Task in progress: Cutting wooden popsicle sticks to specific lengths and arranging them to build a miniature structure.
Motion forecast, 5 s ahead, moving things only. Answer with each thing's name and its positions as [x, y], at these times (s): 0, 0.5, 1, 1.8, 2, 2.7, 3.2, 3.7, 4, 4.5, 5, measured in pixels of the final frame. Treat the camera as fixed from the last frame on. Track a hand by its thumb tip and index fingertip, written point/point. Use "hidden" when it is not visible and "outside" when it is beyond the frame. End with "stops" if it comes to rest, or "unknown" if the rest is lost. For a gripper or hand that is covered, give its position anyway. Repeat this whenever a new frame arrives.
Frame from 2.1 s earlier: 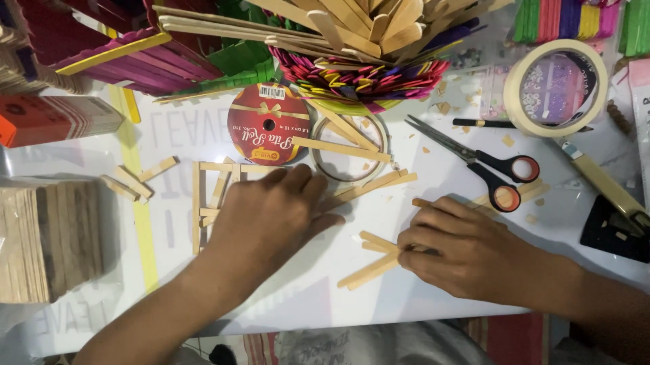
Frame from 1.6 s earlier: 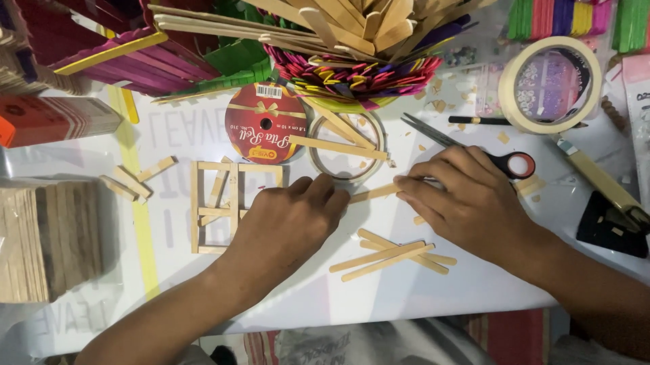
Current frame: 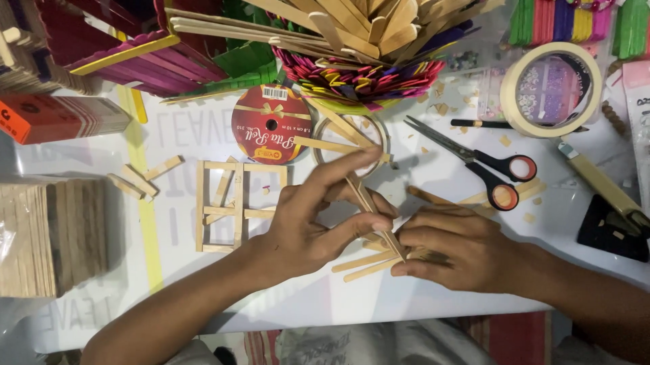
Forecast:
bunch of trimmed popsicle sticks: [375, 215] [334, 210] [309, 201] [275, 188] [275, 184] [341, 196] [351, 192] [357, 198] [342, 189] [342, 186] [351, 182]
trimmed pale popsicle stick: [341, 122] [341, 122] [320, 114] [321, 138] [323, 135] [354, 190] hidden hidden hidden hidden hidden
left hand: [383, 227]/[373, 153] [329, 204]/[324, 156] [305, 196]/[324, 184] [274, 180]/[270, 148] [275, 177]/[265, 143] [339, 183]/[338, 148] [346, 183]/[342, 146] [349, 180]/[351, 147] [332, 164]/[333, 125] [338, 163]/[338, 128] [355, 183]/[341, 130]
right hand: [392, 269]/[402, 243] [401, 283]/[409, 232] [349, 140]/[363, 143] [350, 153]/[372, 152] [362, 151]/[364, 151] [387, 229]/[388, 205] [371, 215]/[374, 210] [373, 221]/[373, 214] [359, 241]/[366, 222] [364, 244]/[361, 229] [373, 236]/[366, 229]

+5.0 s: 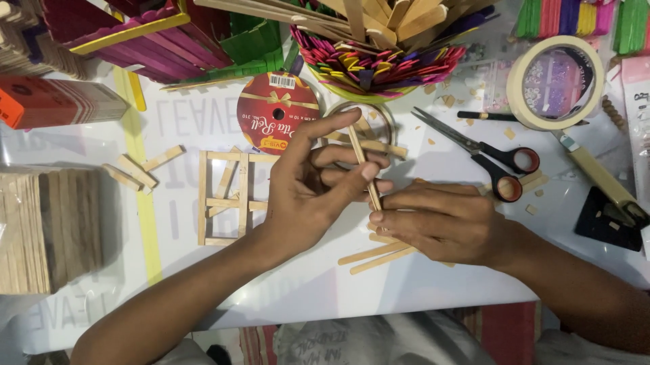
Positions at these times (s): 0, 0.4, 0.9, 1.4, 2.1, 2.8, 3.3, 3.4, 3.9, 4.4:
bunch of trimmed popsicle sticks: [366, 172] [373, 182] [356, 188] [318, 143] [352, 171] [348, 163] [360, 176] [363, 179] [361, 171] [356, 171]
left hand: [372, 173]/[357, 118] [379, 191]/[371, 134] [357, 182]/[342, 138] [310, 133]/[283, 93] [350, 166]/[328, 127] [342, 151]/[325, 105] [360, 166]/[344, 113] [364, 169]/[348, 117] [377, 195]/[350, 129] [372, 188]/[334, 143]
right hand: [385, 228]/[379, 220] [383, 237]/[375, 230] [382, 255]/[400, 217] [409, 162]/[414, 162] [385, 195]/[388, 184] [380, 224]/[375, 189] [382, 225]/[377, 205] [382, 227]/[377, 212] [378, 234]/[381, 205] [386, 202]/[394, 179]

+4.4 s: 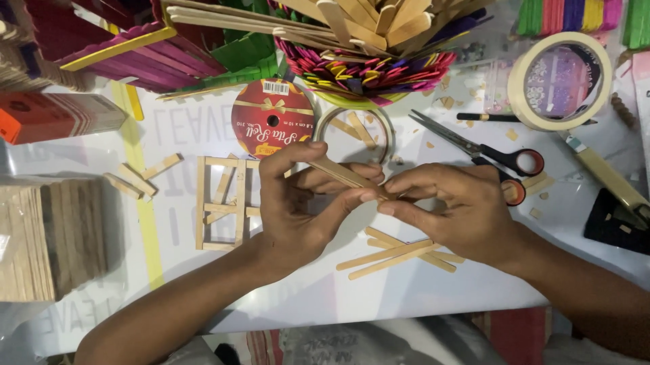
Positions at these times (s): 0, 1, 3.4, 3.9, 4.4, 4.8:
bunch of trimmed popsicle sticks: [350, 178] [353, 132] stops
darker brown popsicle stick: [426, 197] [426, 197] [441, 212] [450, 207] [460, 186] [441, 229]
left hand: [365, 197]/[323, 154] [325, 124]/[307, 127] unknown
right hand: [382, 209]/[390, 186] [506, 177]/[486, 157] [449, 213]/[454, 207] [458, 206]/[460, 202] [471, 193]/[475, 191] [434, 242]/[469, 228]

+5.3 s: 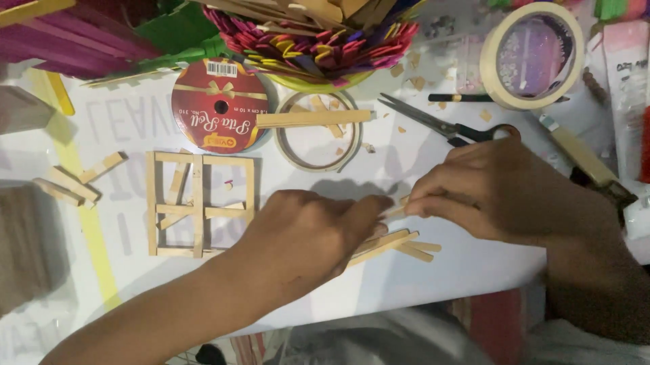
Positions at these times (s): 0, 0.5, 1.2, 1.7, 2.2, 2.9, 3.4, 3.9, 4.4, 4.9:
black and red scissors: [453, 133] [445, 130] [504, 178] [444, 196] [408, 224] [398, 220] [400, 222] [405, 226] stops
darker brown popsicle stick: [394, 211] [391, 195] [368, 185] [343, 177] [357, 192] [359, 195] [362, 200] [364, 203] [369, 212] [370, 215]
left hand: [378, 227]/[380, 201] [381, 208]/[397, 187] [352, 204]/[372, 185] [328, 192]/[355, 169] [342, 202]/[366, 191] [344, 202]/[370, 193] [347, 205]/[377, 199] [348, 210]/[377, 201] [361, 218]/[387, 213] [364, 221]/[387, 217]
right hand: [414, 210]/[414, 199] [499, 172]/[486, 155] [531, 211]/[518, 154] [435, 266]/[444, 194] [412, 308]/[408, 221] [394, 302]/[402, 222] [395, 300]/[399, 225] [389, 292]/[399, 217] [393, 311]/[406, 233] [391, 314]/[410, 237]

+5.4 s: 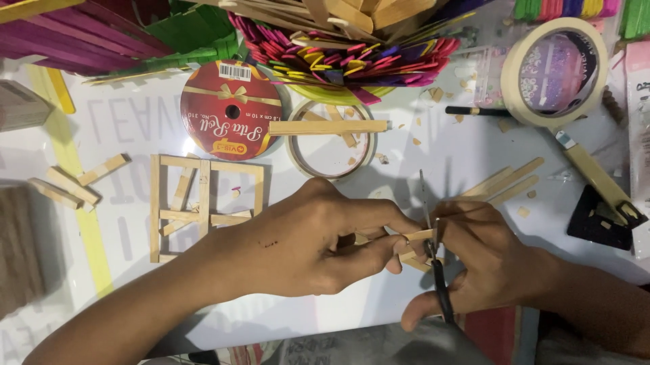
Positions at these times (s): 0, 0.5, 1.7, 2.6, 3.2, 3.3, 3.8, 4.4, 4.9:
black and red scissors: [435, 251] [475, 243] [436, 235] [430, 238] [431, 238] [432, 240] [432, 240] [428, 237] [427, 238]
darker brown popsicle stick: [404, 238] [400, 226] [379, 207] [389, 209] [391, 209] [393, 211] stops
left hand: [401, 246]/[424, 245] [392, 232]/[433, 213] [355, 224]/[393, 206] [377, 222]/[401, 208] [378, 221]/[405, 207] [381, 223]/[405, 206] [383, 221]/[406, 208] [382, 221]/[408, 208] [381, 223]/[403, 216]
right hand: [407, 332]/[409, 238] [427, 318]/[429, 242] [406, 301]/[427, 236] [404, 309]/[420, 242] [406, 311]/[422, 243] [414, 323]/[433, 257] [414, 324]/[431, 260] [406, 324]/[427, 252] [405, 326]/[430, 251]

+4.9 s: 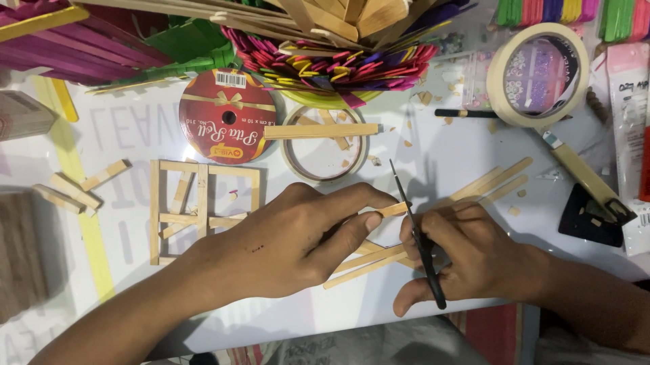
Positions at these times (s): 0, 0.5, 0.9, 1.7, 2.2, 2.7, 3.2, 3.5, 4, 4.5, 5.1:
black and red scissors: [418, 236] [424, 245] [439, 239] [558, 204] [554, 209] [536, 211] [505, 194] [505, 188] [447, 222] [436, 232] [434, 230]
darker brown popsicle stick: [383, 212] [394, 226] [389, 221] [325, 133] [320, 133] stops
pale popsicle stick: [371, 267] [371, 267] [371, 267] [371, 267] [371, 267] [380, 260] [388, 254] [409, 227] [399, 205] [404, 206] [409, 200]
left hand: [371, 220]/[393, 213] [380, 233]/[408, 223] [378, 230]/[405, 214] [340, 137]/[352, 140] [368, 158]/[373, 136] [357, 245]/[357, 260] [368, 272]/[362, 256] [382, 243]/[381, 235] [387, 211]/[396, 207] [397, 216]/[405, 205] [399, 211]/[414, 196]
right hand: [398, 322]/[422, 249] [402, 334]/[418, 250] [398, 315]/[422, 246] [481, 265]/[508, 192] [477, 274]/[503, 195] [463, 280]/[488, 199] [444, 269]/[470, 197] [430, 221]/[462, 197] [406, 284]/[429, 235] [406, 305]/[427, 245] [403, 298]/[429, 243]

